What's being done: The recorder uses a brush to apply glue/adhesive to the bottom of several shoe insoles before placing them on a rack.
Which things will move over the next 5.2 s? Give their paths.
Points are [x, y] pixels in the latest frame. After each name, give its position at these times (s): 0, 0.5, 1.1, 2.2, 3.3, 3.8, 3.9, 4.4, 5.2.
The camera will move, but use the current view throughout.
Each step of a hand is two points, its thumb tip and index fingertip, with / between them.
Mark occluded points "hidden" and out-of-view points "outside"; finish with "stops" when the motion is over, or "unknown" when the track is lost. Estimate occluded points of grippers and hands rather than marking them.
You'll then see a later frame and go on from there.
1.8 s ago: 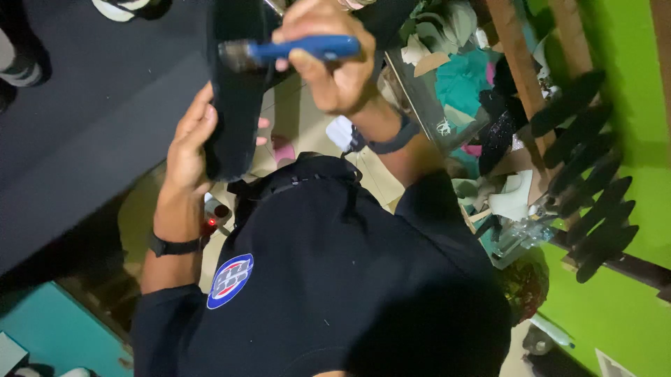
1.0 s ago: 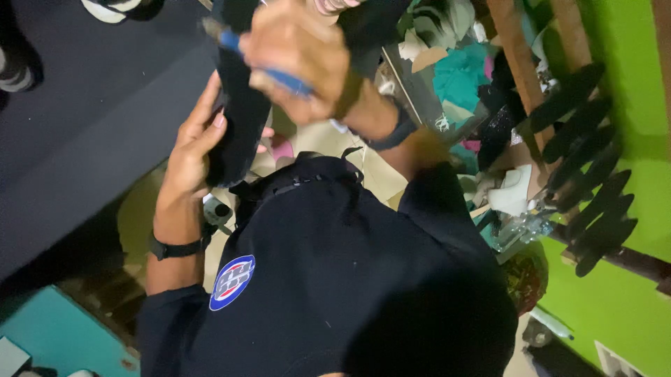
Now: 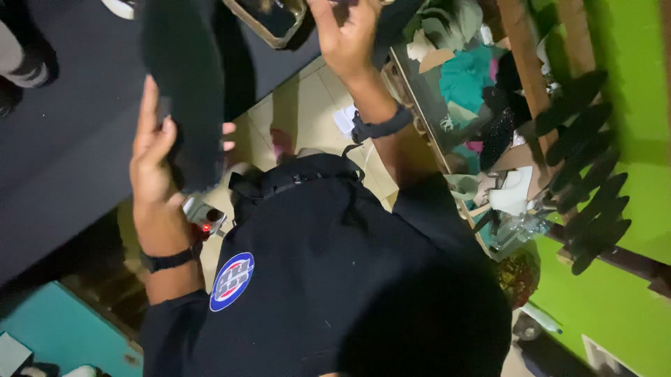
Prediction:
black insole: [187, 79] [121, 83] [258, 99] [575, 153] [551, 66] [529, 93] [559, 86] stops
left hand: [172, 123]/[151, 71] [93, 130]/[77, 72] [211, 136]/[227, 79] [556, 165]/[573, 132] [525, 68]/[517, 72] [535, 76]/[538, 69] [559, 77]/[573, 68] [524, 55]/[526, 46] [249, 290]/[241, 271]
right hand: outside/[316, 1] [278, 55]/[274, 22] [362, 196]/[370, 184] [515, 203]/[544, 188] [527, 99]/[554, 101] [530, 109]/[559, 108] [539, 117]/[563, 114] [558, 191]/[572, 185] [419, 208]/[422, 183]

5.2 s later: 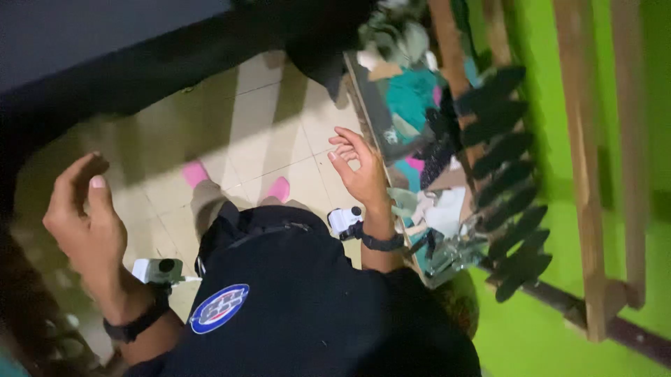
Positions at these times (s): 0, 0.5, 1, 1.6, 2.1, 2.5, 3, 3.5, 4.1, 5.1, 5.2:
dark gray insole: hidden hidden outside outside outside outside outside outside outside [134, 23] [139, 26]
left hand: [96, 179]/[92, 155] outside outside unknown
right hand: [331, 156]/[337, 129] [39, 115]/outside outside outside outside outside outside [40, 19]/outside outside outside outside

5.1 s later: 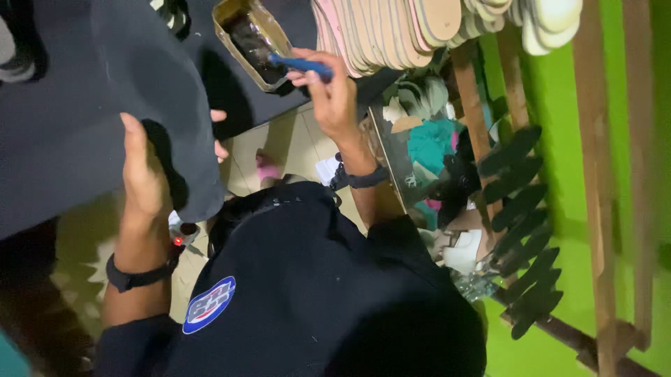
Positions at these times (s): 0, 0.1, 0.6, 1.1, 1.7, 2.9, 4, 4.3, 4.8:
blue-handled glue brush: [292, 64] [297, 67] [306, 70] [306, 84] [337, 84] [263, 129] [257, 169] [292, 147] [292, 124]
dark gray insole: [168, 99] [171, 104] [193, 115] [213, 121] [227, 132] [230, 158] [215, 148] [223, 149] [216, 165]
left hand: [120, 113]/[203, 108] [118, 125]/[205, 105] [142, 111]/[220, 98] [153, 111]/[237, 94] [181, 116]/[245, 99] [192, 134]/[240, 116] [154, 131]/[232, 121] [159, 124]/[228, 106] [158, 151]/[227, 129]
right hand: [311, 71]/[311, 57] [318, 73]/[320, 58] [315, 81]/[322, 69] [313, 95]/[316, 82] [349, 100]/[352, 88] [265, 177]/[272, 159] [263, 196]/[266, 188] [310, 160]/[306, 149] [319, 137]/[316, 120]

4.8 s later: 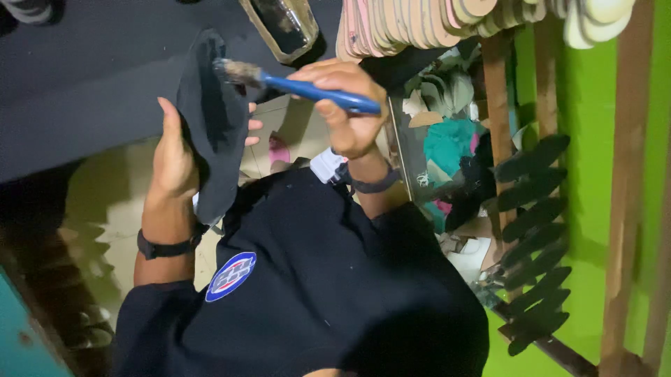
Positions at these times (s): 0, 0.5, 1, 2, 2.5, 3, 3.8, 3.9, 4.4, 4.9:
blue-handled glue brush: [300, 88] [253, 124] [194, 115] outside outside outside outside outside outside outside
dark gray insole: [216, 124] [177, 126] [133, 118] outside outside outside outside outside outside [12, 116]
left hand: [155, 99]/[233, 89] [105, 110]/[191, 89] [46, 95]/[164, 87] outside/[46, 83] outside/[23, 71] outside/[30, 72] outside/[20, 91] outside/[5, 79] outside outside/[56, 91]
right hand: [326, 100]/[325, 81] [261, 130]/[257, 116] [206, 121]/[205, 106] [10, 93]/outside outside outside outside outside [9, 161]/outside outside

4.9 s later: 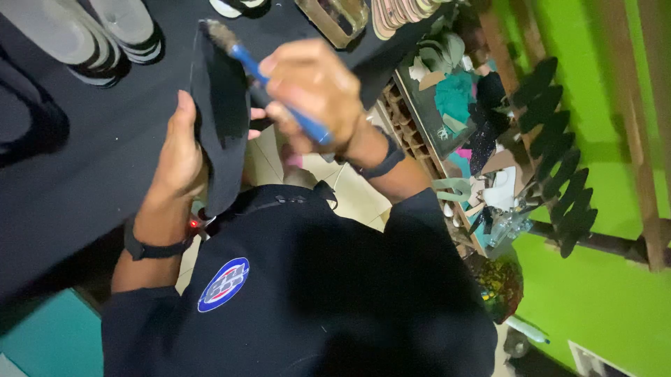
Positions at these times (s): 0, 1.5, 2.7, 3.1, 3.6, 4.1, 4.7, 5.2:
blue-handled glue brush: [268, 84] [248, 144] [355, 40] [393, 57] [428, 24] [441, 13] [375, 7] outside
dark gray insole: [222, 115] [217, 120] [293, 85] [326, 68] [345, 76] [344, 88] [321, 111] [327, 94]
left hand: [181, 92]/[239, 92] [157, 84]/[234, 74] [258, 56]/[308, 55] [291, 40]/[336, 28] [325, 60]/[344, 50] [322, 68]/[342, 51] [287, 91]/[317, 68] [298, 86]/[330, 65]
right hand: [273, 99]/[274, 81] [250, 163]/[257, 155] [356, 59]/[362, 45] [398, 68]/[396, 56] [424, 42]/[439, 22] [438, 35]/[444, 17] [374, 13]/outside outside

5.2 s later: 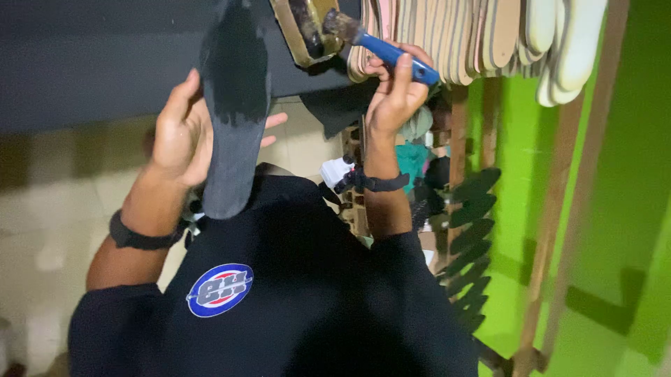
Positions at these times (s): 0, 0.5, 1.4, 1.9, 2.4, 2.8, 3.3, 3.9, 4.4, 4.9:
blue-handled glue brush: [382, 48] [273, 124] [91, 138] outside outside [1, 162] [20, 193] [66, 178] [200, 135] [323, 121]
dark gray insole: [236, 105] [198, 98] outside outside outside outside outside [32, 25] [130, 39] [237, 58]
left hand: [191, 75]/[257, 72] [146, 75]/[221, 68] outside outside outside outside outside outside outside/[175, 13] [189, 16]/[258, 39]
right hand: [403, 58]/[403, 47] [311, 109]/[307, 97] [112, 143]/[106, 125] [10, 194]/[18, 182] outside [20, 196]/[14, 175] [28, 225]/[23, 217] [64, 216]/[62, 199] [185, 177]/[205, 165] [324, 147]/[337, 132]

